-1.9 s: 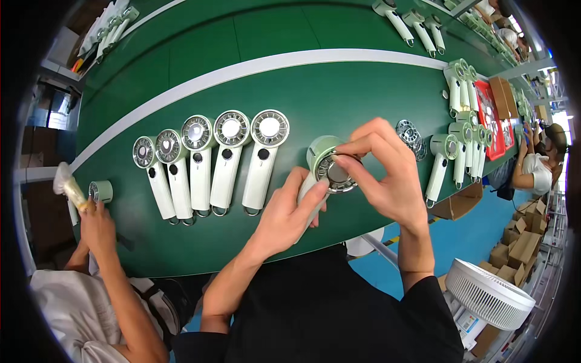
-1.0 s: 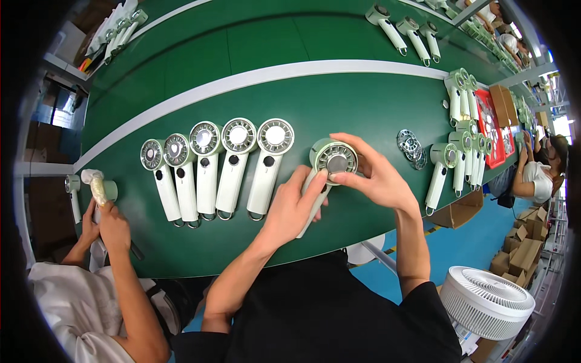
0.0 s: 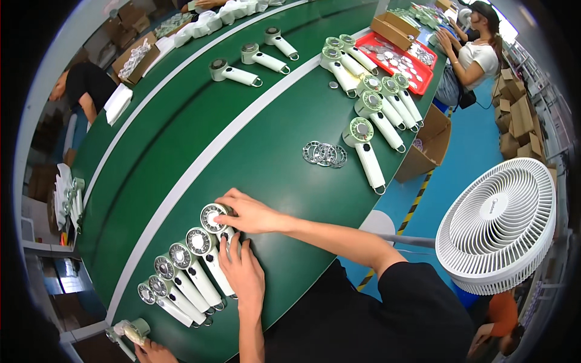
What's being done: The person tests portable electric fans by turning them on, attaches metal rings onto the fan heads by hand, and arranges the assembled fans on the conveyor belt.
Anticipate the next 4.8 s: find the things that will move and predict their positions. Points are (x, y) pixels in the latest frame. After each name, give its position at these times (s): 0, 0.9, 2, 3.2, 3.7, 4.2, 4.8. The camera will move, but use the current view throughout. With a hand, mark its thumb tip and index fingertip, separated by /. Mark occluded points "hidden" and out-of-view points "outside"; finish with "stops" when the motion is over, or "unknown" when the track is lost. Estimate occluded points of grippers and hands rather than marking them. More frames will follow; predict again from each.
white and green handheld fan: (224, 234) (159, 294) stops
white and green handheld fan: (234, 74) (234, 74) (234, 74) (198, 130) (220, 186) stops
white and green handheld fan: (264, 59) (264, 59) (264, 59) (224, 86) (246, 140) (244, 146) (244, 148)
chrome ring grille: (214, 218) (148, 281) stops
left hand: (250, 251)/(246, 242) (171, 275)/(146, 273) (140, 298)/(125, 298) (199, 124)/(206, 127) (228, 186)/(227, 183) stops
right hand: (216, 220)/(216, 202) (221, 241)/(204, 202) (172, 193)/(167, 173) (223, 90)/(221, 96) (248, 144)/(243, 141) (249, 152)/(240, 149) (248, 152)/(240, 150)

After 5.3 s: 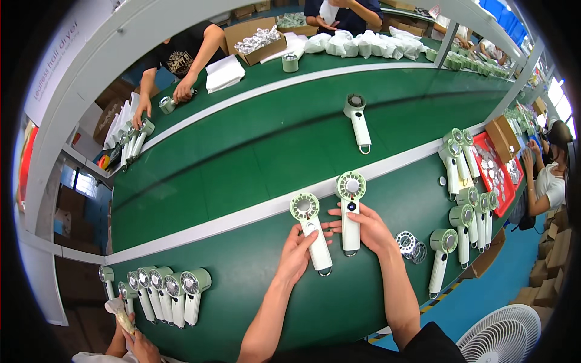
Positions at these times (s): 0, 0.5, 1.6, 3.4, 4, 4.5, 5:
white and green handheld fan: (312, 231) (313, 233) (313, 233) (312, 233) (302, 239) (290, 250) (291, 253)
white and green handheld fan: (350, 210) (349, 214) (344, 216) (342, 219) (348, 229) (328, 245) (319, 252)
left hand: (315, 231)/(314, 224) (315, 233)/(314, 225) (317, 232)/(315, 222) (317, 231)/(315, 224) (314, 234)/(302, 228) (300, 247)/(280, 241) (281, 239)/(270, 240)
right hand: (349, 213)/(339, 203) (344, 217)/(335, 207) (343, 214)/(334, 205) (342, 218)/(332, 210) (332, 227)/(341, 220) (319, 243)/(333, 231) (325, 244)/(341, 232)

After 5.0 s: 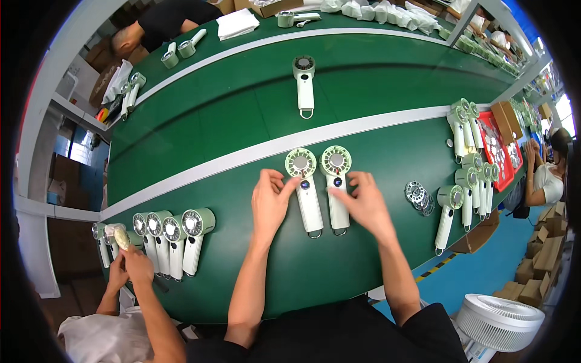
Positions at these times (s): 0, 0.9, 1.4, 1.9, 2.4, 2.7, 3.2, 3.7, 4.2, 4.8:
white and green handheld fan: (306, 189) (307, 189) (313, 190) (321, 184) stops
white and green handheld fan: (305, 83) (318, 82) (387, 141) (388, 157) (388, 158) (382, 158) (384, 160) (398, 159) (407, 158) (408, 160)
left hand: (293, 177)/(281, 179) (323, 180)/(302, 150) (318, 176)/(303, 149) (264, 155)/(279, 147) (265, 155)/(281, 146) (270, 156)/(283, 148) (272, 155)/(285, 149) (359, 195)/(353, 175) (381, 201)/(373, 196) (365, 186)/(364, 181)
right hand: (338, 185)/(354, 175) (311, 85)/(312, 90) (386, 142)/(376, 141) (383, 159)/(368, 151) (381, 163)/(368, 154) (375, 164)/(363, 154) (375, 165)/(363, 155) (389, 163)/(375, 149) (397, 161)/(384, 148) (404, 163)/(386, 153)

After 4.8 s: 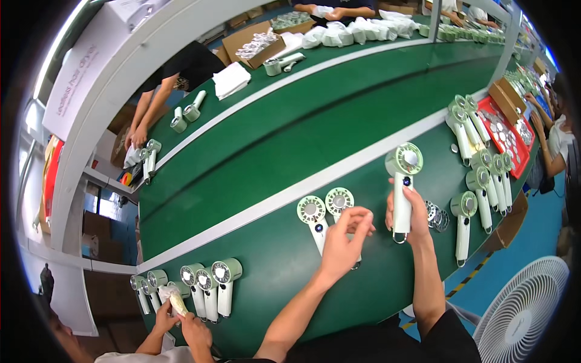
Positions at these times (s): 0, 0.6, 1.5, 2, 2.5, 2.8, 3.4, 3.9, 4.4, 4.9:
white and green handheld fan: (404, 185) (386, 195) (386, 193) (387, 193) (385, 192) (385, 194) stops
left hand: (368, 219)/(368, 213) (359, 216)/(357, 205) (359, 215)/(356, 206) (359, 216)/(358, 209) (361, 216)/(360, 209) (363, 218)/(361, 211) (343, 208)/(342, 202) (324, 201)/(324, 197) (319, 199)/(319, 195) (313, 198)/(314, 194)
right hand: (406, 185)/(388, 179) (387, 197)/(372, 191) (386, 195)/(372, 187) (387, 194)/(373, 187) (385, 195)/(371, 187) (384, 196)/(370, 190) (382, 197)/(368, 188) stops

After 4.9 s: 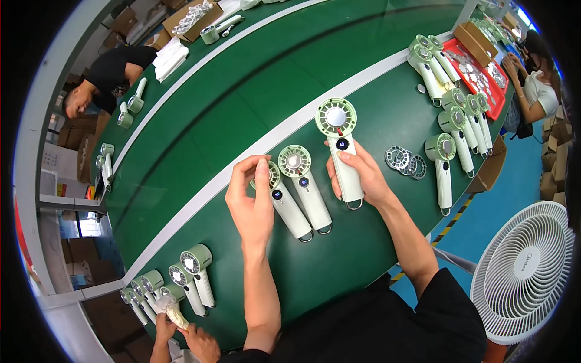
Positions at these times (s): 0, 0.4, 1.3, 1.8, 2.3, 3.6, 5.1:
white and green handheld fan: (342, 147) (341, 147) (341, 148) (341, 148) hidden (336, 157) (332, 162)
left hand: (262, 164)/(263, 159) (260, 164)/(261, 160) (253, 162)/(256, 159) (254, 163)/(256, 159) (252, 162)/(255, 159) (282, 172)/(257, 153) (274, 199)/(266, 207)

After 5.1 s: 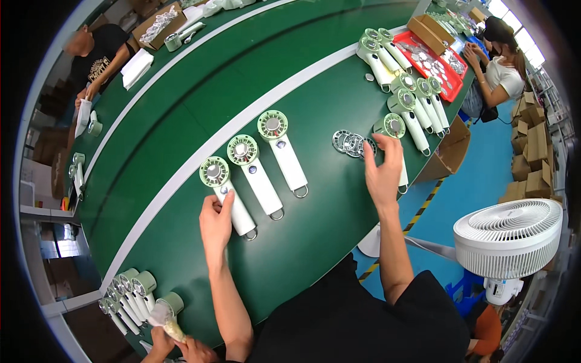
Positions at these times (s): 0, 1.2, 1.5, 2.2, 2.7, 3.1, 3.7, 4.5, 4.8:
white and green handheld fan: (226, 194) (243, 208) (250, 202) (271, 210) (272, 210) (273, 207) (269, 206) (240, 206) (258, 208)
chrome ring grille: (344, 141) (303, 159) (278, 220) (284, 238) (284, 238) (284, 238) (284, 238) (281, 243) (248, 201)
left hand: (230, 192)/(224, 202) (246, 211)/(245, 197) (256, 203)/(253, 198) (282, 211)/(274, 206) (282, 213)/(277, 206) (285, 209)/(275, 203) (280, 205)/(272, 202) (248, 202)/(244, 198) (266, 207)/(261, 207)
right hand: (367, 145)/(376, 137) (321, 173)/(313, 153) (297, 228)/(286, 214) (281, 200)/(261, 165) (282, 200)/(262, 166) (278, 198)/(263, 162) (276, 197)/(254, 161) (297, 233)/(290, 222) (273, 186)/(270, 174)

